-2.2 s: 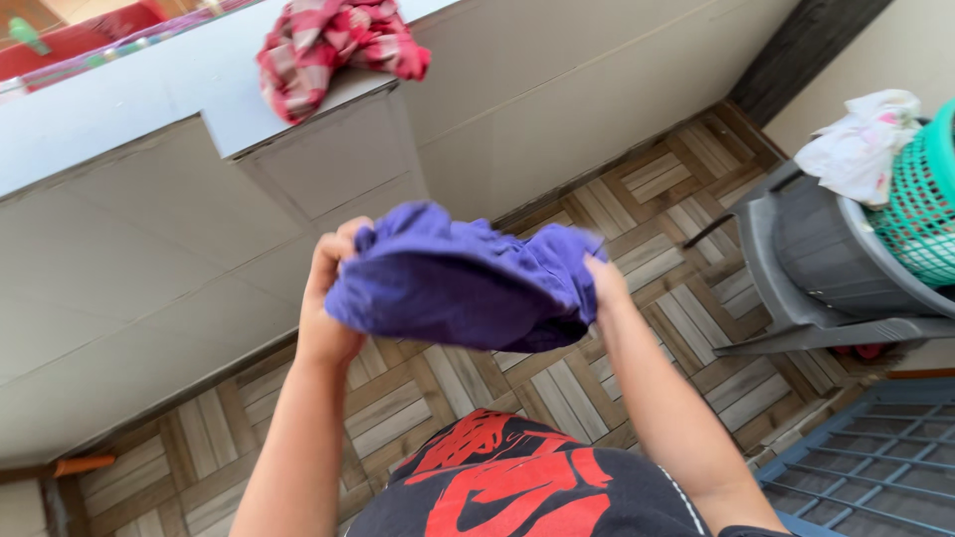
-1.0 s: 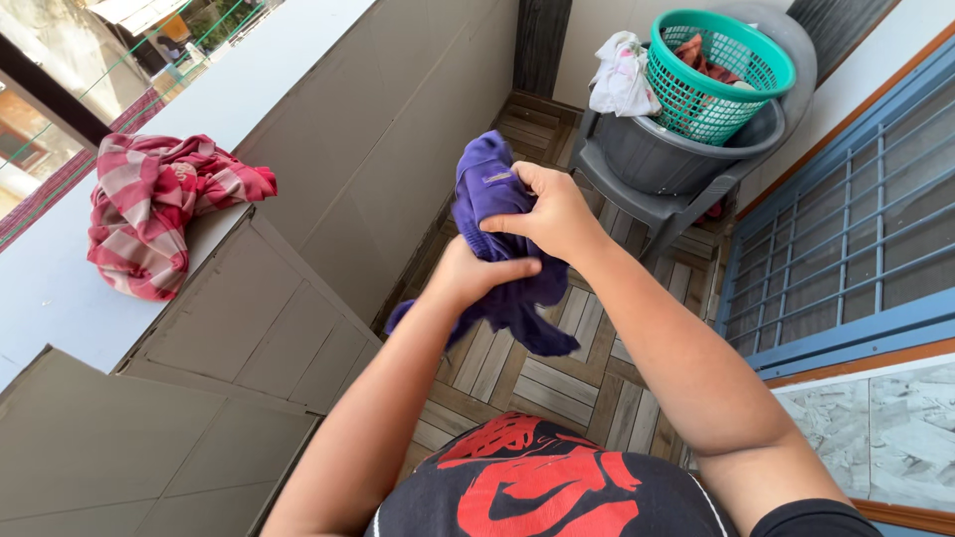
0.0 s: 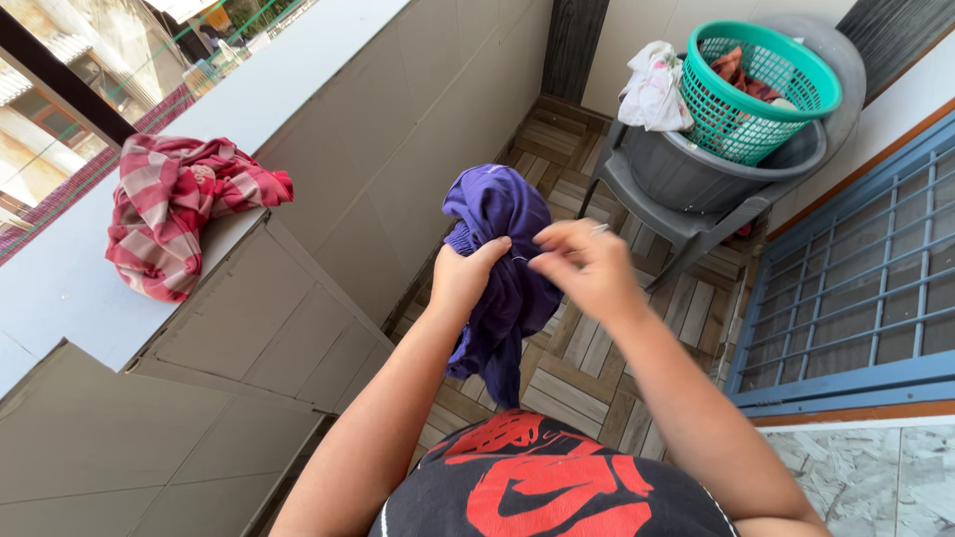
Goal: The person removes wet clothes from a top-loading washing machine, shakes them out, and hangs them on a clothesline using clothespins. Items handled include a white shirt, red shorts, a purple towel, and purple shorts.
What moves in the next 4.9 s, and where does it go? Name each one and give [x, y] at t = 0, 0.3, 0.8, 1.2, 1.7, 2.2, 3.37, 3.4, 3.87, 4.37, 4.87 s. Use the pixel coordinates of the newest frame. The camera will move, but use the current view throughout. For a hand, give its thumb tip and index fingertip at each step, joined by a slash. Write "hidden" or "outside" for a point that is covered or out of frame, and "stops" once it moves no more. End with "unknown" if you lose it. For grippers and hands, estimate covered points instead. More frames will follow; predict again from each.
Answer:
purple drawstring pants: [500, 276] [499, 264] [488, 267] [501, 298] [506, 306] [514, 288] [534, 270] [534, 271] [566, 265] [636, 171] [587, 295]
left hand: [505, 241]/[500, 234] [509, 243]/[504, 234] [487, 217]/[475, 208] [452, 220]/[456, 225] [416, 263]/[437, 247] [500, 249]/[475, 216] [406, 207]/[439, 204] [408, 210]/[441, 205] [443, 241]/[427, 226] unknown
right hand: [546, 257]/[554, 234] [545, 250]/[544, 247] [568, 283]/[595, 230] [537, 302]/[544, 288] [573, 279]/[575, 263] [530, 205]/[518, 182] [709, 222]/[684, 221] [713, 225]/[680, 223] [710, 249]/[727, 227] [842, 126]/[890, 99] [740, 282]/[742, 278]

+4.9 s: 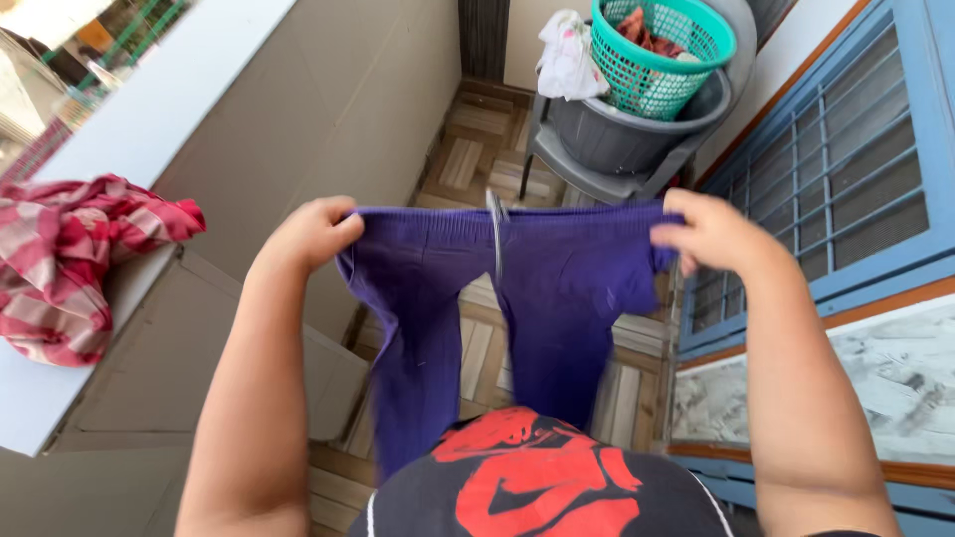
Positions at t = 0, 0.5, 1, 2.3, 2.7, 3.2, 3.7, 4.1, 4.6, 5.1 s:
purple drawstring pants: [504, 276] [452, 240] [515, 213] [476, 223] [345, 116] outside outside outside outside outside
left hand: [364, 231]/[358, 235] [333, 171]/[316, 150] [402, 283]/[397, 286] [478, 174]/[458, 118] outside outside outside outside outside outside
right hand: [656, 246]/[658, 241] [600, 160]/[602, 146] [612, 318]/[611, 297] [497, 164]/[497, 137] [414, 254]/[416, 169] [301, 252]/[296, 228] outside outside outside outside

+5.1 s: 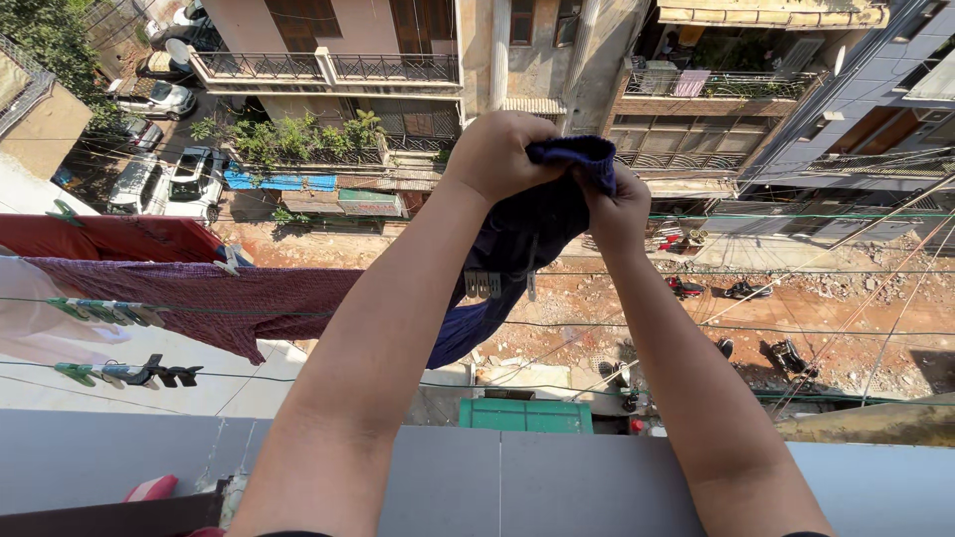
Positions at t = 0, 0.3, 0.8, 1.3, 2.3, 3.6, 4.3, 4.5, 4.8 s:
purple drawstring pants: [522, 239] [538, 213] [540, 211] [515, 171] [529, 287] [513, 289] [488, 295] [480, 288] [468, 281]
white clothespin: hidden [595, 259] [595, 259] [595, 259] [608, 297] [464, 244] stops
left hand: [568, 170]/[554, 145] [471, 188]/[446, 113] [400, 169]/[388, 158] [367, 111]/[344, 97] [313, 279]/[320, 273] [324, 274]/[328, 270] [302, 256]/[302, 254] [289, 258]/[277, 252] [271, 234]/[258, 227]
right hand: [580, 175]/[583, 172] [694, 154]/[688, 161] [676, 159]/[672, 151] [662, 128]/[679, 96] [602, 287]/[626, 317] [524, 285]/[542, 265] [590, 292]/[599, 286] stops

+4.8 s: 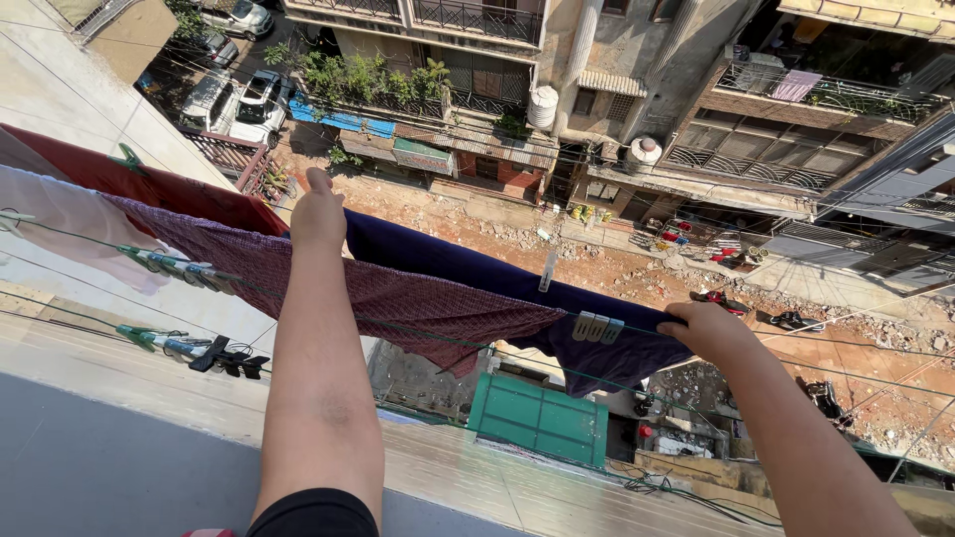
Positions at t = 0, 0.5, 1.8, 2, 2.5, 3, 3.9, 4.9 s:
purple drawstring pants: [537, 298] [568, 293] [504, 275] [506, 266] [506, 266] [506, 266] hidden hidden
left hand: [333, 198]/[320, 188] [386, 227]/[394, 226] [368, 239]/[381, 238] [377, 219]/[388, 198] [581, 264]/[570, 241] outside unknown
right hand: [661, 330]/[670, 316] [726, 314]/[728, 287] [646, 290]/[646, 287] [665, 283]/[668, 262] [698, 307]/[696, 293] outside outside outside

